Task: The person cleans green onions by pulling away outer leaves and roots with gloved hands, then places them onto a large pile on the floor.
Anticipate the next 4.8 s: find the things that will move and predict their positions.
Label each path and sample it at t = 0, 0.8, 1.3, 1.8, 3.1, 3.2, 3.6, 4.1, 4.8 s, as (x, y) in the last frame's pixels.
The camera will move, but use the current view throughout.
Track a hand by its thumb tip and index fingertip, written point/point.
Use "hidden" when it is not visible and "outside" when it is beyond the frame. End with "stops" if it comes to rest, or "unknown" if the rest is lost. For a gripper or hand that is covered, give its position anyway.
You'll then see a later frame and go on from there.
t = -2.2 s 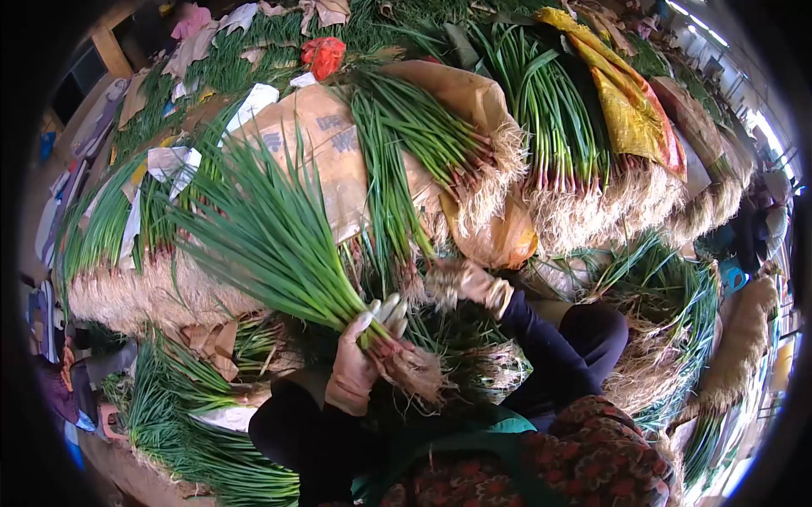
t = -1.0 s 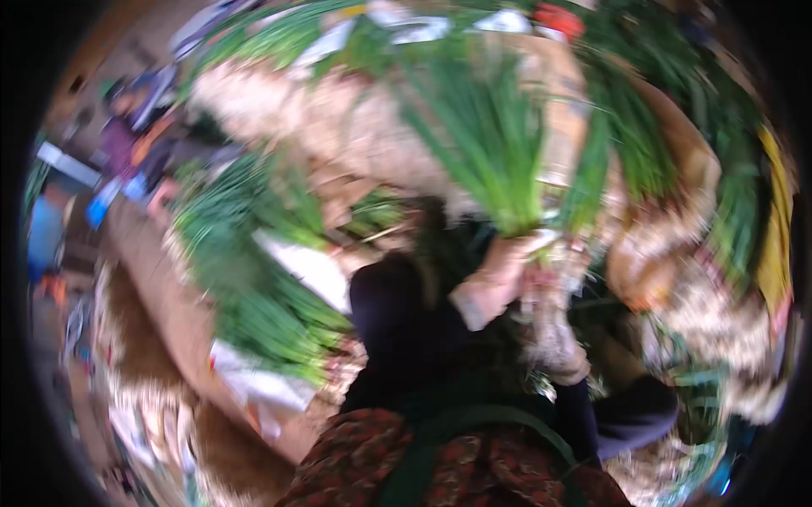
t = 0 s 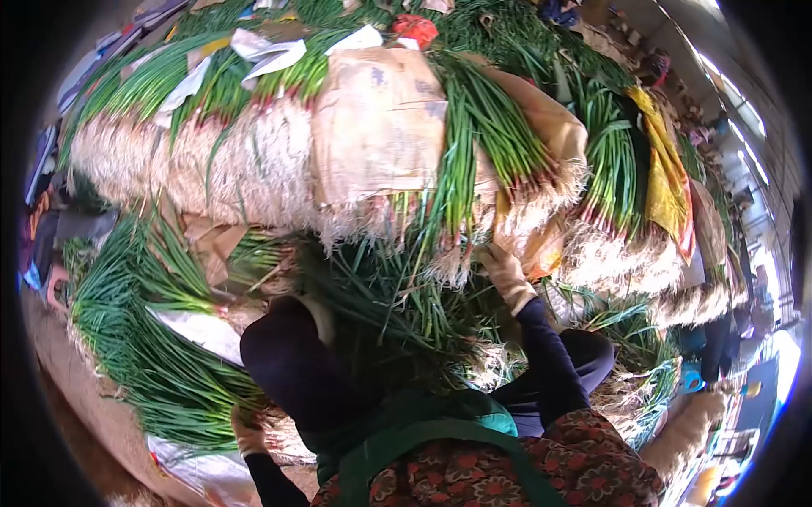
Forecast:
small bunch of green onions: (454, 184) (453, 218) (453, 230) (392, 222) (410, 222) (407, 222) (428, 232) (438, 238) (216, 289)
left hand: (234, 410)/(243, 403) (453, 311)/(451, 310) (453, 313)/(465, 322) (431, 286)/(444, 284) (435, 280)/(449, 282) (439, 282)/(449, 276) (450, 292)/(449, 286) (454, 306)/(461, 302) (242, 349)/(268, 333)
right hand: (479, 255)/(477, 253) (463, 309)/(458, 309) (459, 284)/(449, 289) (472, 271)/(472, 277) (432, 304)/(431, 303) (456, 264)/(455, 262) (462, 315)/(461, 310) (472, 274)/(460, 280) (472, 322)/(476, 318)

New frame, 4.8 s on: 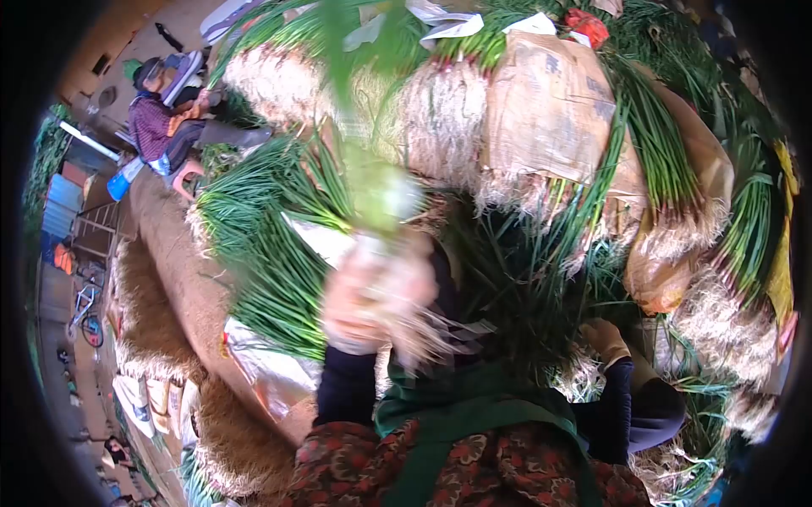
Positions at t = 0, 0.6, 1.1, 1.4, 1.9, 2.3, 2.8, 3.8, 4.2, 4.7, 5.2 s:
small bunch of green onions: (378, 190) (347, 240) hidden hidden hidden hidden hidden hidden hidden hidden hidden
leafy bunch of green onions: hidden (596, 192) (594, 228) (595, 232) (627, 215) (548, 153) (566, 167) (576, 228) (553, 229) (549, 237) (548, 234)
bundle of untrimmed green onions: (662, 158) (662, 158) (662, 158) (662, 158) (662, 158) (662, 158) (668, 158) (674, 182) stops
left hand: (384, 241)/(412, 237) (341, 215)/(329, 196) (565, 289)/(570, 295) (572, 293)/(580, 300) (586, 256)/(595, 272) (548, 201)/(557, 190) (566, 225)/(574, 221) (568, 288)/(574, 288) (544, 284)/(545, 285) (540, 291)/(546, 299) (547, 287)/(554, 277)
right hand: (581, 327)/(586, 325) (579, 244)/(579, 246) (579, 278)/(575, 280) (580, 275)/(576, 285) (554, 293)/(553, 290) (531, 286)/(530, 283) (651, 217)/(664, 205) (592, 270)/(578, 271) (592, 283)/(599, 277) (572, 282)/(562, 281) (611, 271)/(608, 271)

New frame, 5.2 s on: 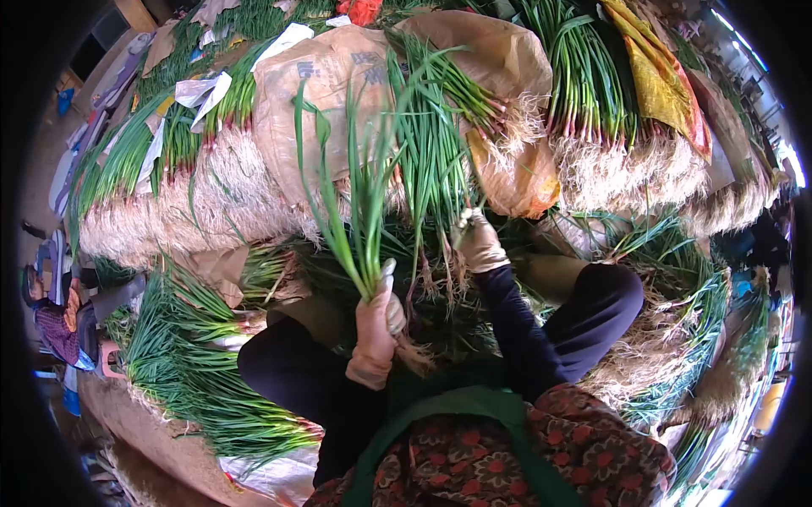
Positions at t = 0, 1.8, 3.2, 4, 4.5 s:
leafy bunch of green onions: (358, 234) (358, 233) (355, 221) (366, 213) (344, 225)
left hand: (388, 282)/(393, 266) (392, 271)/(404, 266) (394, 271)/(408, 266) (393, 277)/(410, 279) (385, 266)/(394, 253)
right hand: (461, 213)/(458, 215) (456, 232)/(453, 236) (403, 244)/(403, 245) (426, 203)/(421, 212) (485, 233)/(490, 233)

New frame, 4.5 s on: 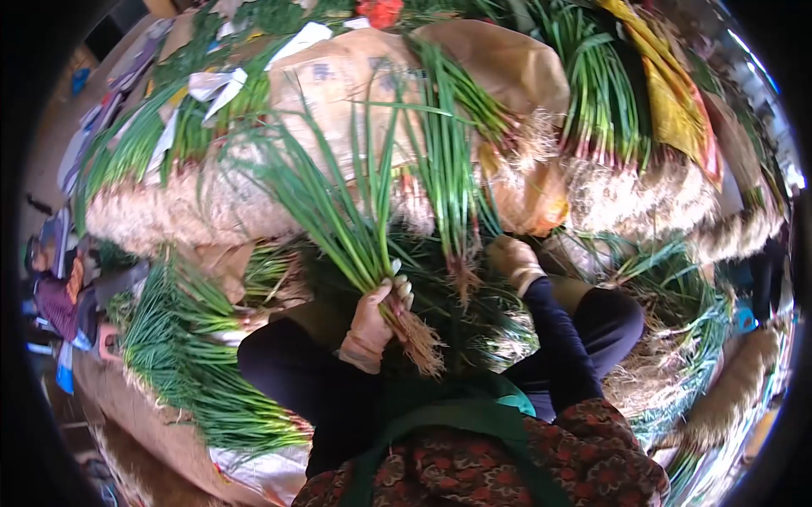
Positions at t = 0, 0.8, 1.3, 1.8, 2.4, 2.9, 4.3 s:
leafy bunch of green onions: (349, 234) (367, 230) (354, 232) (352, 218) (373, 223) (356, 222) (377, 222)
left hand: (387, 278)/(396, 265) (416, 287)/(421, 283) (399, 294)/(404, 293) (409, 273)/(421, 266) (417, 288)/(418, 284) (401, 270)/(410, 270) (420, 277)/(433, 279)
right hand: (490, 250)/(495, 249) (421, 256)/(417, 262) (413, 270)/(417, 272) (442, 221)/(444, 219) (418, 265)/(421, 273) (448, 228)/(444, 227) (453, 281)/(445, 279)

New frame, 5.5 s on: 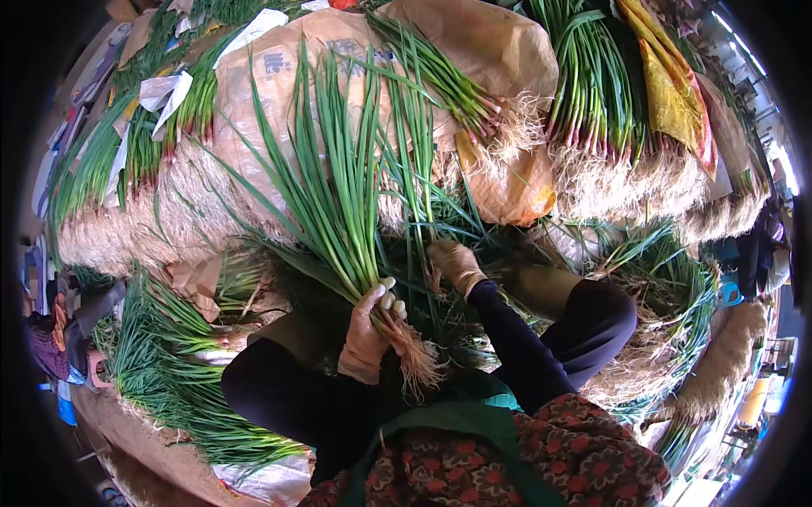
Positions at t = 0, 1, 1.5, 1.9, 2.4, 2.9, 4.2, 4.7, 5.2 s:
leafy bunch of green onions: (340, 228) (340, 229) (354, 238) (356, 238) (319, 188) (354, 212) (330, 192) (353, 214) (355, 217)
bundle of untrimmed green onions: (459, 91) (459, 91) (459, 91) (459, 91) (459, 91) (459, 91) (443, 73) (430, 95) (430, 95)
left hand: (378, 287)/(392, 281) (384, 289)/(398, 278) (392, 301)/(398, 295) (390, 310)/(397, 311) (358, 264)/(378, 245) (395, 272)/(407, 267) (368, 267)/(383, 258) (386, 274)/(400, 268) (391, 286)/(398, 282)
right hand: (425, 256)/(427, 249) (422, 279)/(432, 267) (402, 260)/(393, 276) (426, 230)/(424, 248) (465, 143)/(472, 138) (425, 277)/(419, 263) (488, 123)/(491, 113) (421, 308)/(411, 303) (407, 277)/(407, 281)

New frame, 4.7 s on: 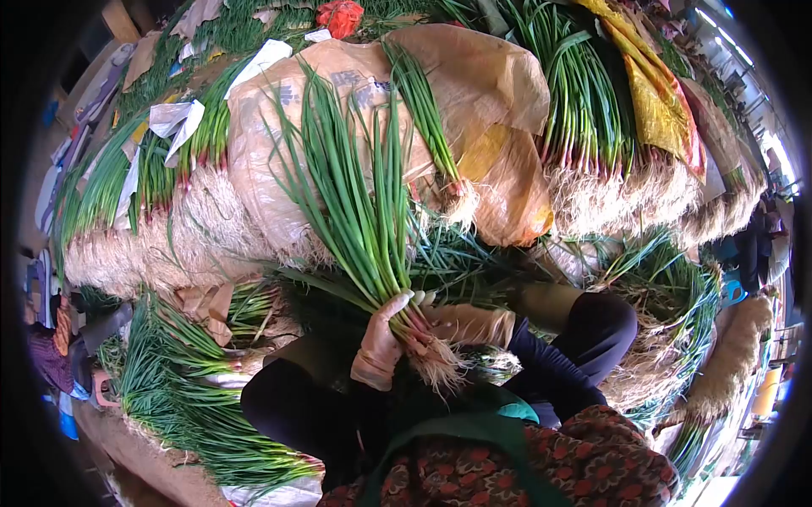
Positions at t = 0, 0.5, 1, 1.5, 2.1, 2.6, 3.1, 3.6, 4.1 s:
leafy bunch of green onions: (365, 241) (366, 244) (370, 248) (357, 249) (335, 239) (357, 234) (372, 245) (348, 245) (366, 246)
bundle of untrimmed green onions: (429, 127) (429, 127) (429, 127) (429, 127) (429, 127) (427, 161) (431, 166) stops
left hand: (399, 296)/(411, 290) (403, 307)/(410, 303) (410, 309)/(415, 303) (393, 306)/(403, 301) (366, 305)/(375, 277) (395, 297)/(411, 283) (405, 310)/(415, 300) (376, 314)/(387, 304) (394, 309)/(403, 303)
right hand: (431, 327)/(421, 323) (417, 299)/(416, 303) (415, 280)/(410, 282) (417, 299)/(414, 301) (423, 292)/(423, 280) (447, 252)/(456, 241) (422, 273)/(413, 285) (442, 317)/(445, 311) (415, 296)/(412, 294)

